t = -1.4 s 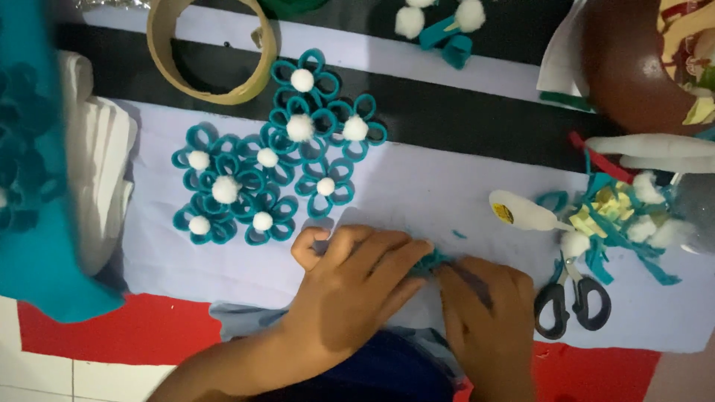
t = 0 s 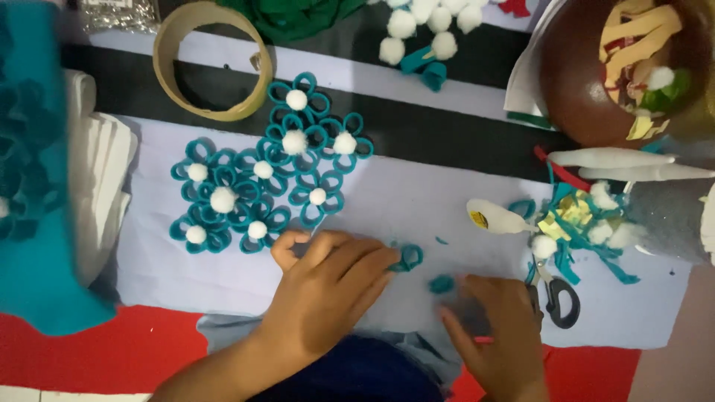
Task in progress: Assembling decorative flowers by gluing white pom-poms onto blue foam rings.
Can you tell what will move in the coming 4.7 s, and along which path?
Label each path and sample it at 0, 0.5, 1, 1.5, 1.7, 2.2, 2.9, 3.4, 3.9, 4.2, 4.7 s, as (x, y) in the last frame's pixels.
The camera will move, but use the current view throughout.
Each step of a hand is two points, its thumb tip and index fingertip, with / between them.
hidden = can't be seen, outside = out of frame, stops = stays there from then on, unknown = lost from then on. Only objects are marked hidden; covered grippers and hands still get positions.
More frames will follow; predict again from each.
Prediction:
white glue squeeze bottle: (498, 218) (496, 217) (533, 273) (537, 318) (558, 306) (594, 318) (599, 338) (599, 346) (604, 353) (608, 352) (612, 363)
partly assembled teal foam loop flower: (406, 258) (414, 287) (416, 299) (423, 289) (432, 288) (449, 279) (461, 291) (462, 294) (463, 300) stops
left hand: (388, 277)/(395, 256) (393, 318)/(392, 305) (398, 334)/(391, 311) (402, 323)/(393, 304) (409, 320)/(403, 303) (426, 315)/(423, 300) (431, 329)/(433, 310) (435, 331)/(434, 313) (435, 340)/(432, 322) stops
right hand: (441, 316)/(460, 280) (462, 246)/(510, 233) (508, 288)/(529, 248) (555, 323)/(539, 297) (577, 302)/(551, 287) (637, 327)/(610, 293) (641, 349)/(623, 304) (625, 372)/(607, 320) (616, 387)/(611, 321) (611, 366)/(627, 315) (567, 385)/(634, 323)

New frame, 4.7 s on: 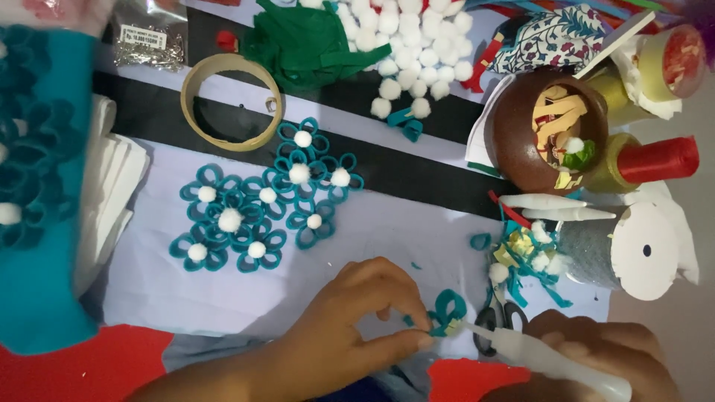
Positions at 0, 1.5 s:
white glue squeeze bottle: (555, 363) (537, 291)
partly assembled teal foam loop flower: (446, 313) (399, 287)
left hand: (423, 346)/(422, 331) (379, 312)/(386, 303)
right hand: (524, 391)/(568, 331) (553, 300)/(531, 271)

